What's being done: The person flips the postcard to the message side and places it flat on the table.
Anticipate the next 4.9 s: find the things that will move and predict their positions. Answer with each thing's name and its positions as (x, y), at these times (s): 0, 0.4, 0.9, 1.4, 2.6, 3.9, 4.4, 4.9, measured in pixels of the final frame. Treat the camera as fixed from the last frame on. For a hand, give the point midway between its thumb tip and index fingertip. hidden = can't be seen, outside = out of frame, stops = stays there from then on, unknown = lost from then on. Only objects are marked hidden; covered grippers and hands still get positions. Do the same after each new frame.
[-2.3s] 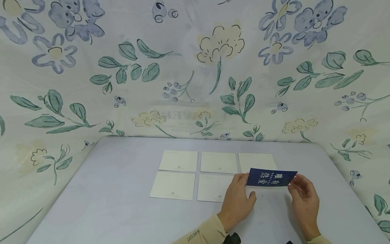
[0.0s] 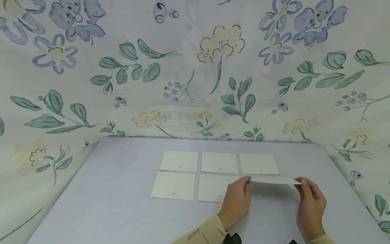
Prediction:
blue postcard with white back: (275, 180) (274, 180) (273, 181) (272, 182) (267, 187) (265, 191) stops
left hand: (239, 179) (240, 179) (239, 178) (240, 180) (236, 186) (237, 192) (237, 193) (234, 188)
right hand: (289, 177) (288, 176) (286, 175) (284, 176) (277, 186) (273, 192) stops

